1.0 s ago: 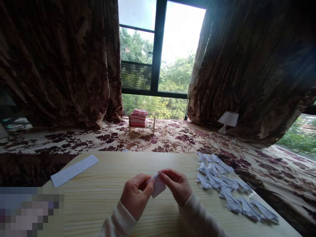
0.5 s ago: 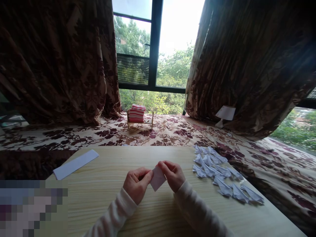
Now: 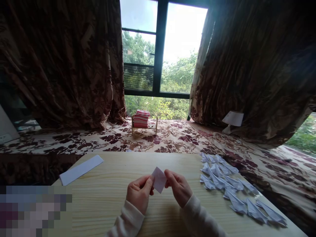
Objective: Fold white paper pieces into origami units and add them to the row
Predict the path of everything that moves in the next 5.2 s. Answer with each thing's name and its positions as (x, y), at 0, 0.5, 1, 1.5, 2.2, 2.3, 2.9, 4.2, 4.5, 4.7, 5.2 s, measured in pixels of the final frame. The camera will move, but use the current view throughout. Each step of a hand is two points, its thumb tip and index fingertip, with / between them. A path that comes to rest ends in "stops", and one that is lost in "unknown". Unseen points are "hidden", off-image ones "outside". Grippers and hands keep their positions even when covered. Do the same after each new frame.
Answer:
white folded origami paper: (159, 180) (156, 190) (161, 192) (165, 198) (162, 196) (162, 196) (161, 190) (161, 196) (162, 192) (163, 193) (157, 187)
left hand: (155, 176)/(158, 178) (156, 175)/(155, 180) (158, 182)/(155, 187) (161, 187)/(158, 198) (164, 193)/(162, 208) (164, 193)/(162, 207) (164, 198)/(161, 210) (160, 187)/(155, 200) (160, 188)/(156, 200) (162, 186)/(159, 198) (163, 187)/(162, 198)
right hand: (163, 170)/(161, 182) (158, 179)/(159, 188) (160, 180)/(161, 190) (160, 182)/(162, 186) (157, 181)/(163, 193) (157, 179)/(165, 193) (163, 171)/(166, 189) (156, 180)/(157, 188) (161, 171)/(160, 188) (161, 175)/(159, 183) (162, 176)/(160, 181)

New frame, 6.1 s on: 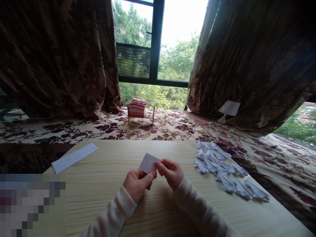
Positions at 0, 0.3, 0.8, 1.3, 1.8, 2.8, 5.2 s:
white folded origami paper: (149, 164) (149, 165) (154, 168) (150, 173) (151, 171) (153, 172) (151, 216)
left hand: (157, 172)/(155, 183) (156, 176)/(155, 185) (152, 169)/(154, 170) (146, 171)/(149, 176) (148, 173)/(152, 180) (148, 169)/(153, 169) (137, 209)/(135, 200)
right hand: (155, 163)/(159, 172) (157, 160)/(160, 173) (155, 167)/(157, 152) (155, 169)/(148, 166) (158, 172)/(151, 162) (157, 166)/(154, 171) (160, 209)/(164, 216)

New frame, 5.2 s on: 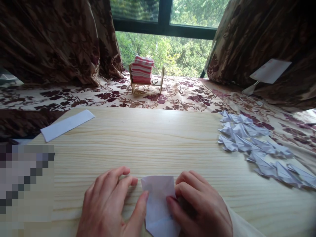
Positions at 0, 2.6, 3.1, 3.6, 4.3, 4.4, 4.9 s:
white folded origami paper: (159, 204) (162, 208) (163, 207) (162, 211) (166, 215) stops
right hand: (173, 195)/(178, 206) (174, 199)/(177, 211) (174, 202)/(171, 207) (175, 206)/(167, 210) (177, 221)/(176, 218) (178, 221)/(174, 215) (175, 218)/(177, 217)

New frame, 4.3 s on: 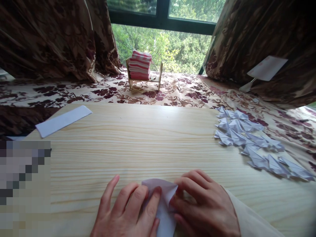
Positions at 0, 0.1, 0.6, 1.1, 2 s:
right hand: (174, 210)/(172, 207) (175, 210)/(171, 204) (171, 206)/(174, 206) (176, 194)/(172, 202) (171, 203)/(163, 204)

